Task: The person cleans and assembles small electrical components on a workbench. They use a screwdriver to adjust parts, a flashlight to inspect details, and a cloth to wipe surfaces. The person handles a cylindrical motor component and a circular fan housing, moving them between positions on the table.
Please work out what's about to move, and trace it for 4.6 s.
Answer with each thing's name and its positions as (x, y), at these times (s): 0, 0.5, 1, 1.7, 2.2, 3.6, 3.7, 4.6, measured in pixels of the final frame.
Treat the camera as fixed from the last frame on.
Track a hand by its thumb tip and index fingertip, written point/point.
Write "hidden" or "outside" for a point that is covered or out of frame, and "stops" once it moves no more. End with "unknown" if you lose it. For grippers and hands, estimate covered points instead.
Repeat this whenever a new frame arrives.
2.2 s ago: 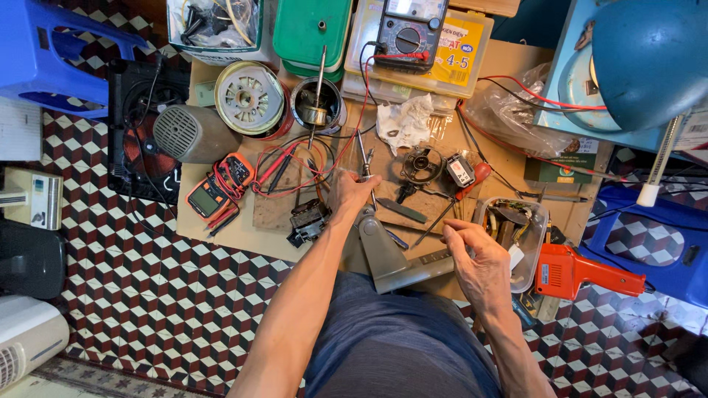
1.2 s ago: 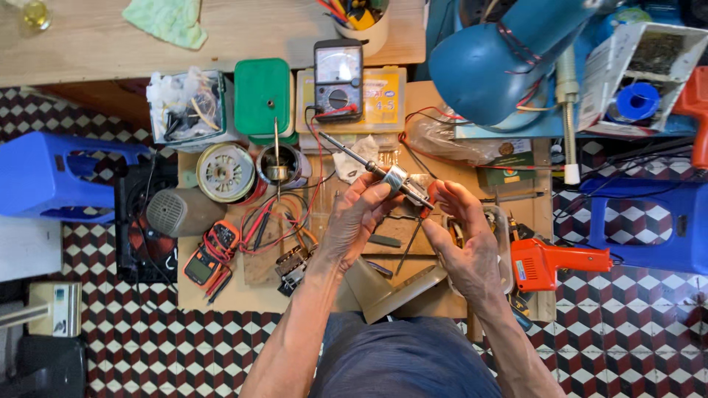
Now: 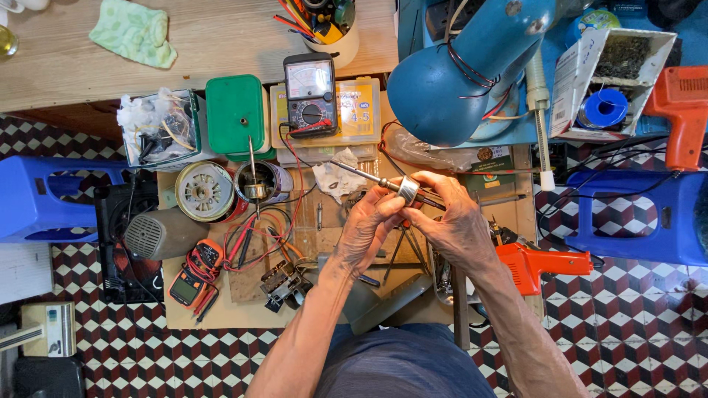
silver motor rotor with shaft: (407, 189) (406, 205) (386, 239) (380, 246) (377, 247) stops
left hand: (396, 202)/(401, 184) (388, 204)/(396, 194) (362, 229)/(375, 224) (347, 232)/(364, 226) (346, 232)/(361, 226) (349, 230)/(358, 228) (343, 233)/(359, 228) (351, 237)/(365, 231)
right hand: (403, 214)/(416, 175) (401, 226)/(415, 195) (382, 255)/(386, 233) (374, 260)/(377, 240) (371, 261)/(376, 241) (373, 260)/(373, 248) (374, 259)/(372, 248) (375, 257)/(368, 252)

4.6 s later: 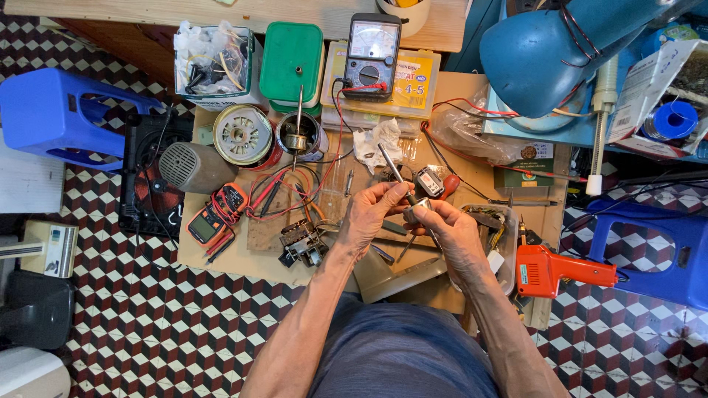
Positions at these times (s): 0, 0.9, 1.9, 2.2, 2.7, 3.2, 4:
silver motor rotor with shaft: (417, 206) (417, 206) (418, 206) (419, 216) (407, 241) (387, 275) (359, 285)
left hand: (400, 188)/(411, 189) (400, 187)/(411, 189) (400, 187)/(410, 189) (398, 190)/(406, 190) (369, 205)/(378, 206) (263, 175)/(275, 175) (249, 195)/(256, 191)
right hand: (421, 210)/(411, 208) (420, 211)/(411, 209) (420, 212)/(412, 209) (423, 222)/(416, 219) (408, 247)/(406, 246) (393, 271)/(387, 277) (358, 284)/(362, 281)

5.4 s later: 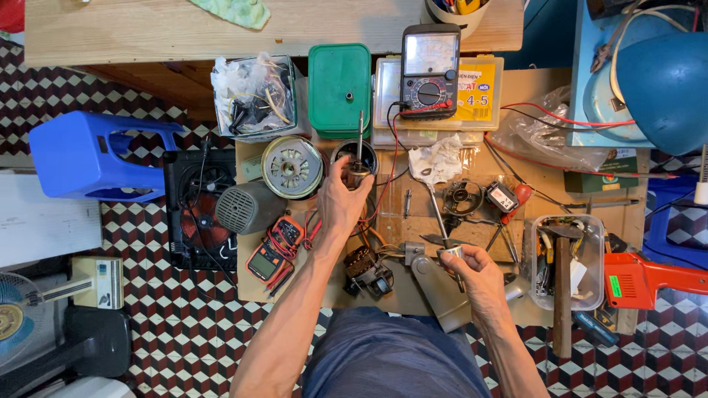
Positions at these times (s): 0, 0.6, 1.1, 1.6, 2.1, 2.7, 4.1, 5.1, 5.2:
silver motor rotor with shaft: (450, 252) (498, 250) (510, 251) (429, 239) (413, 227) (409, 233) stops
brass-toned motor rotor with shaft: (357, 172) (459, 194) (475, 199) (372, 198) (384, 224) (526, 183) (594, 155) (569, 147) (559, 143)
left hand: (371, 178)/(347, 159) (466, 203)/(455, 183) (482, 206)/(477, 183) (375, 203)/(365, 185) (389, 229)/(380, 210) (505, 178)/(501, 169) (541, 125)/(544, 124) (523, 115)/(522, 124) (512, 114)/(511, 122)
right hand: (447, 257)/(453, 250) (505, 251)/(500, 246) (517, 253)/(511, 249) (421, 245)/(435, 234) (413, 238)/(419, 222) (509, 198)/(538, 174) (576, 175)/(620, 146) (569, 172)/(598, 142) (577, 177)/(599, 150)

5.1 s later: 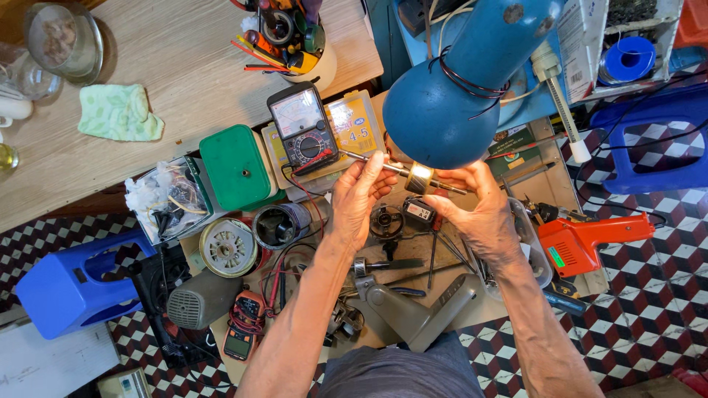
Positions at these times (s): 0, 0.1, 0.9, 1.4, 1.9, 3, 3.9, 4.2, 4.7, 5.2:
brass-toned motor rotor with shaft: (418, 179) (411, 177) (412, 180) (423, 181) (422, 181) (428, 176) (432, 186) (435, 186) (429, 188) (444, 237)
left hand: (376, 159)/(387, 161) (368, 160)/(379, 161) (367, 172)/(377, 171) (367, 170)/(387, 170) (367, 170)/(388, 168) (378, 157)/(396, 158) (380, 155)/(403, 162) (384, 147)/(408, 158) (390, 154)/(407, 157) (351, 227)/(349, 218)
right hand: (429, 200)/(449, 161) (441, 200)/(457, 165) (438, 192)/(437, 179) (447, 189)/(446, 178) (447, 189)/(446, 180) (433, 189)/(443, 156) (456, 171)/(434, 176) (460, 172)/(440, 178) (444, 189)/(436, 167) (459, 243)/(451, 226)

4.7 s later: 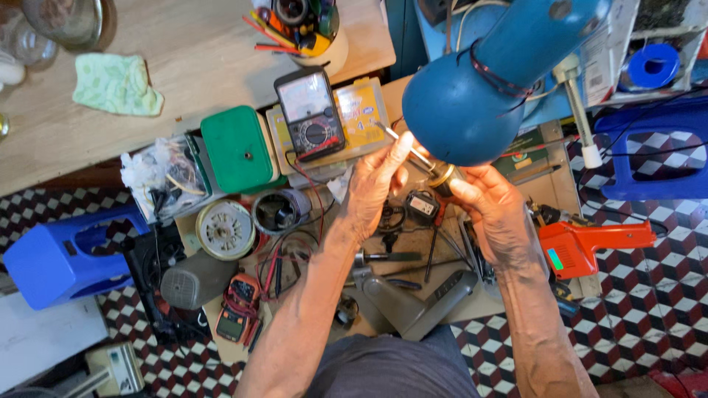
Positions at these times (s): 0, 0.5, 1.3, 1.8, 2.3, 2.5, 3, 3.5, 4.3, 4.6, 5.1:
brass-toned motor rotor with shaft: (442, 177) (450, 228) (453, 253) (439, 273) (451, 273) (451, 250) (466, 223) (468, 213) (458, 210) (457, 209) (451, 210)
crumpled white wiping cloth: (340, 185) (340, 185) (340, 185) (339, 204) (341, 197) (353, 198) (474, 250) (474, 226) (435, 264) (447, 261) (446, 268)
left hand: (404, 139)/(421, 144) (354, 212)/(353, 203) (361, 212)/(360, 208) (365, 214)/(363, 208) (359, 197)/(362, 191) (368, 194)/(370, 189) (437, 211)/(451, 198) (442, 201)/(449, 194) (394, 194)/(420, 185) (415, 204)/(421, 186) (427, 204)/(424, 183)
right hand: (459, 180)/(452, 156) (466, 235)/(458, 217) (466, 262)/(459, 243) (452, 283)/(448, 262) (466, 286)/(461, 264) (471, 262)/(466, 238) (500, 217)/(468, 216) (468, 235)/(485, 202) (479, 212)/(466, 204) (464, 216)/(462, 197) (473, 212)/(458, 206)

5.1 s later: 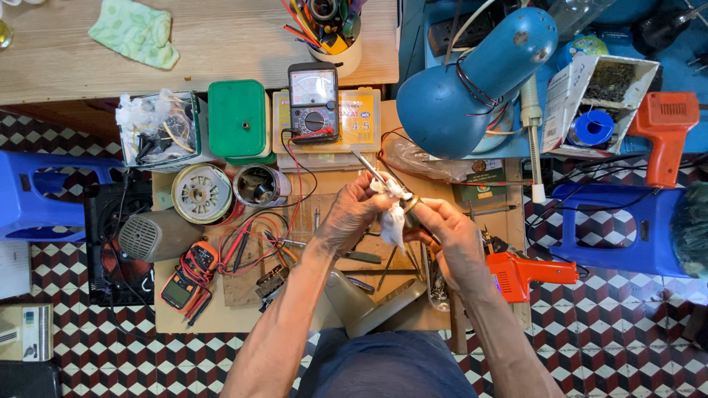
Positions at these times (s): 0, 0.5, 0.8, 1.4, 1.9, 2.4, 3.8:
brass-toned motor rotor with shaft: (407, 207) (418, 202) (427, 199) (436, 193) (438, 187) (411, 174) (404, 193)
crumpled white wiping cloth: (391, 212) (393, 207) (398, 204) (375, 211) (374, 217) (361, 219) (366, 281)
left hand: (389, 198)/(390, 182) (395, 193)/(397, 174) (385, 192)/(388, 167) (389, 176)/(401, 169) (393, 170)/(404, 167) (365, 167)/(373, 165) (371, 237)/(373, 222)
right hand: (424, 208)/(414, 205) (410, 220)/(427, 195) (425, 211)/(434, 191) (429, 210)/(444, 185) (430, 206)/(446, 176) (447, 196)/(454, 171) (408, 193)/(397, 191)

